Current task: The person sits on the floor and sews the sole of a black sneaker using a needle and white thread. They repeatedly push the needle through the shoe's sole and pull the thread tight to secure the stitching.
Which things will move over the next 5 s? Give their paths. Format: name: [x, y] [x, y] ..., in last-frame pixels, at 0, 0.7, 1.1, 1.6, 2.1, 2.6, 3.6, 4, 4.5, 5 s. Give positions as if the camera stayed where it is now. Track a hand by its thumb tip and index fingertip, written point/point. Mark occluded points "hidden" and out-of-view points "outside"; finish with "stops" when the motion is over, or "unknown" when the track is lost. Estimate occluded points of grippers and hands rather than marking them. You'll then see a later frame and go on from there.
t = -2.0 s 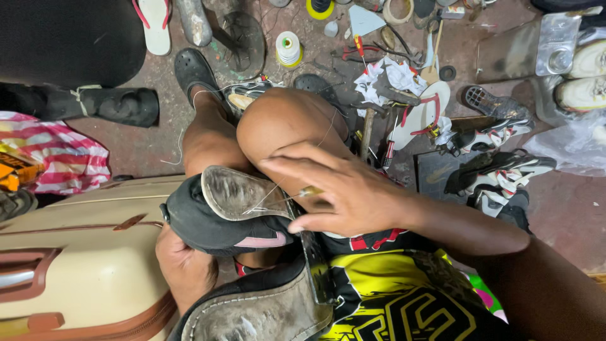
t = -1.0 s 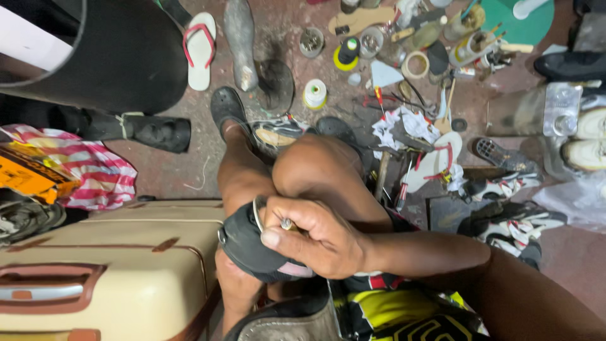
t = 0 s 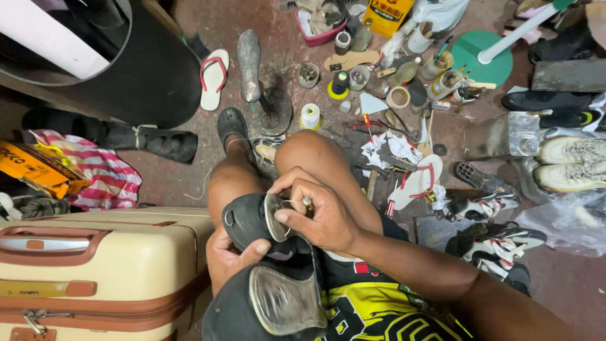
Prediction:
black sneaker with pink logo: [256, 222] [270, 252] [272, 245] [243, 235] [244, 226] [247, 224] [247, 224] [251, 233] stops
wooden-handled sewing awl: [307, 202] [332, 241] [365, 171] [324, 200] [280, 231] [276, 223] [279, 231] [285, 236] [287, 230] [297, 231]
white sewing thread: [288, 201] [309, 248] [325, 216] [319, 178] stops
left hand: [263, 242]/[261, 223] [276, 277]/[271, 238] [299, 288]/[267, 229] [258, 259]/[245, 226] [224, 252]/[220, 219] [234, 249]/[227, 221] [242, 254]/[237, 229] [258, 265]/[247, 250] [259, 259]/[248, 245] [252, 258]/[241, 242]
right hand: [279, 216]/[304, 215] [309, 289]/[331, 251] [366, 180]/[353, 174] [269, 250]/[247, 199] [288, 239]/[270, 227] [292, 238]/[264, 228] [297, 249]/[262, 235] [308, 259]/[269, 242] [309, 254]/[271, 241] [312, 249]/[269, 245]

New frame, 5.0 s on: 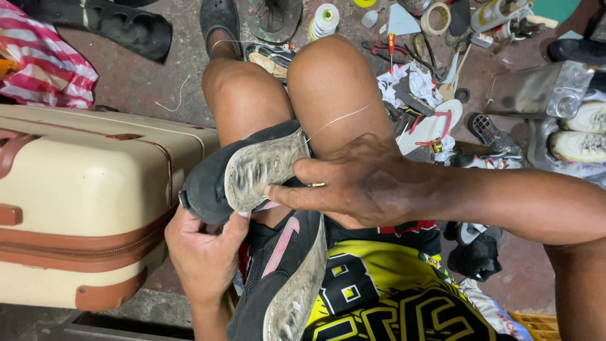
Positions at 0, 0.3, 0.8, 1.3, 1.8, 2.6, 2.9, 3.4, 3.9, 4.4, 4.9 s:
black sneaker with pink logo: [242, 174] [243, 176] [242, 177] [242, 176] [242, 176] [256, 170] [263, 168] [265, 164] [253, 164] stops
wooden-handled sewing awl: [308, 184] [306, 194] [288, 193] [276, 184] [296, 181] [330, 175] [343, 168] [344, 161] [334, 167] hidden hidden
left hand: [244, 207]/[231, 185] [253, 216]/[235, 192] [253, 208]/[234, 190] [250, 204]/[229, 189] [251, 201]/[231, 186] [243, 205]/[245, 194] [262, 201]/[266, 192] [263, 193]/[267, 178] [178, 186]/[205, 198] [245, 193]/[248, 204] [244, 194]/[245, 206]
right hand: [322, 208]/[271, 197] [320, 222]/[268, 199] [313, 224]/[271, 198] [305, 224]/[268, 195] [290, 212]/[265, 189] [311, 190]/[309, 184] [318, 185]/[317, 181] [319, 175]/[319, 173] [311, 175]/[308, 175] [307, 194]/[299, 179] [323, 200]/[307, 181]

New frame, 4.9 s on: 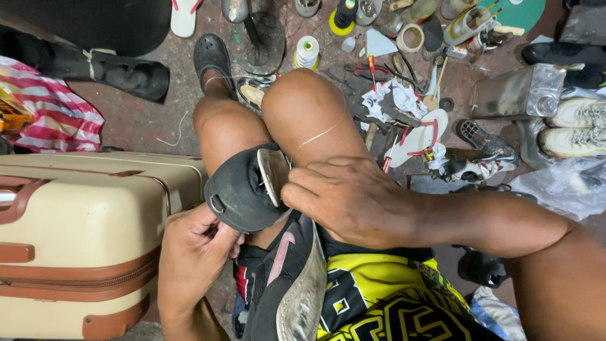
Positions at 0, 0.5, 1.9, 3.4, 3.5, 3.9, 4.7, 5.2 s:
black sneaker with pink logo: [246, 188] [245, 191] [265, 171] [265, 171] [265, 171] [265, 171] [265, 171] [254, 185]
white sewing thread: [317, 136] [313, 139] [285, 205] [329, 167] [328, 171] [306, 209] [293, 189] [294, 201]
left hand: [240, 216]/[242, 227] [241, 216]/[246, 224] [245, 256]/[245, 222] [339, 254]/[267, 167] [340, 253]/[266, 166] [288, 250]/[245, 198] [184, 232]/[182, 258] [226, 224]/[231, 227]
right hand: [312, 215]/[295, 199] [288, 201]/[317, 178] [312, 215]/[315, 209] unknown

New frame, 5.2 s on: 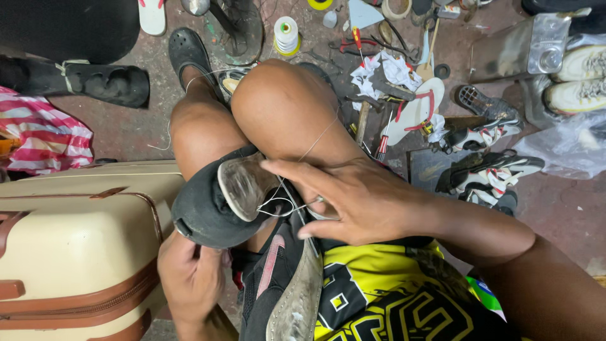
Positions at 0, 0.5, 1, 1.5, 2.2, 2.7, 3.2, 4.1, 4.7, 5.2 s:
black sneaker with pink logo: [223, 199] [227, 191] [213, 200] [203, 187] [180, 190] [256, 151] [242, 146] [238, 139] [237, 142] [233, 146]
wooden-handled sewing awl: [316, 200] [298, 194] [301, 206] [248, 208] [315, 95] [278, 175] [246, 189] hidden hidden hidden
white sewing thread: [278, 201] [272, 201] [262, 186] [250, 167] [294, 138] [304, 118] stops
left hand: [214, 231]/[221, 232] [155, 227]/[177, 223] [235, 224]/[236, 215] [250, 210]/[251, 196] [208, 245]/[199, 198] [235, 220]/[211, 197] [208, 225]/[194, 191] [210, 221]/[201, 191] [207, 222]/[202, 192] [213, 227]/[204, 201]
right hand: [310, 236]/[271, 162] [289, 210]/[294, 201] [280, 225]/[290, 224] [210, 223]/[233, 218] [316, 105]/[301, 116] [266, 185]/[247, 176] [269, 190]/[247, 183] [274, 200]/[248, 193] [277, 195]/[247, 192] [288, 208]/[246, 193]

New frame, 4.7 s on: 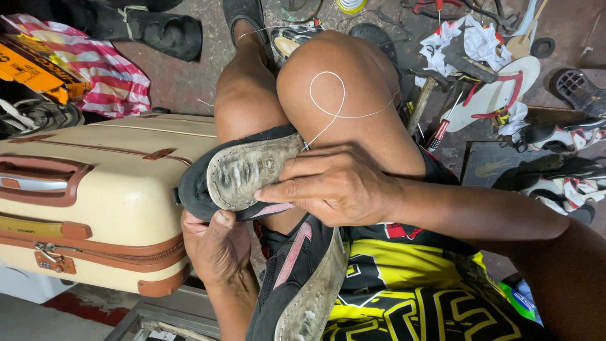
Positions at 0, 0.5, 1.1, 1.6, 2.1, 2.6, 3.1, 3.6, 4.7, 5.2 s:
black sneaker with pink logo: [239, 175] [237, 177] [240, 182] [242, 182] [243, 180] [243, 179] [243, 188] [237, 191] stops
wooden-handled sewing awl: hidden hidden [261, 210] [295, 212] hidden hidden hidden [268, 217] hidden hidden
left hand: [223, 213]/[223, 179] [229, 216]/[224, 189] [241, 218]/[230, 199] [235, 214]/[223, 190] [237, 211]/[223, 187] [237, 210]/[225, 186] [246, 224]/[232, 205] [243, 221]/[229, 205] [247, 230]/[230, 213] [245, 225]/[231, 211]
right hand: [292, 197]/[260, 195] [300, 213]/[258, 198] [291, 206]/[265, 201] [313, 223]/[280, 206] [304, 211]/[262, 205] [309, 223]/[263, 204] [303, 232]/[267, 214] [287, 216]/[277, 215] [295, 241]/[273, 226] [286, 242]/[264, 225]

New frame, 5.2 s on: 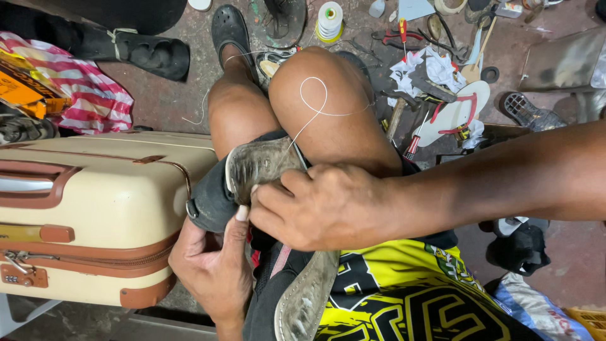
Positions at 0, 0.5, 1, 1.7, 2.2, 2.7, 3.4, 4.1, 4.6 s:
black sneaker with pink logo: [237, 180] [227, 179] [237, 181] [255, 172] [249, 176] [253, 176] [254, 167] [258, 168] [264, 165]
wooden-handled sewing awl: hidden hidden hidden [336, 159] [281, 186] hidden hidden [301, 183] [283, 182]
left hand: [243, 209]/[229, 196] [239, 200]/[225, 188] [181, 233]/[189, 227] [221, 205]/[232, 209] [235, 193]/[251, 194] [252, 197]/[252, 211] [255, 196]/[259, 199] [272, 196]/[252, 173] [260, 174]/[244, 154]
right hand: [284, 220]/[264, 200] [271, 213]/[261, 189] [284, 204]/[277, 192] [312, 176]/[304, 179] [293, 188]/[283, 183] [310, 196]/[279, 181] [293, 191]/[327, 170] [315, 191]/[298, 186] [316, 194]/[297, 183]

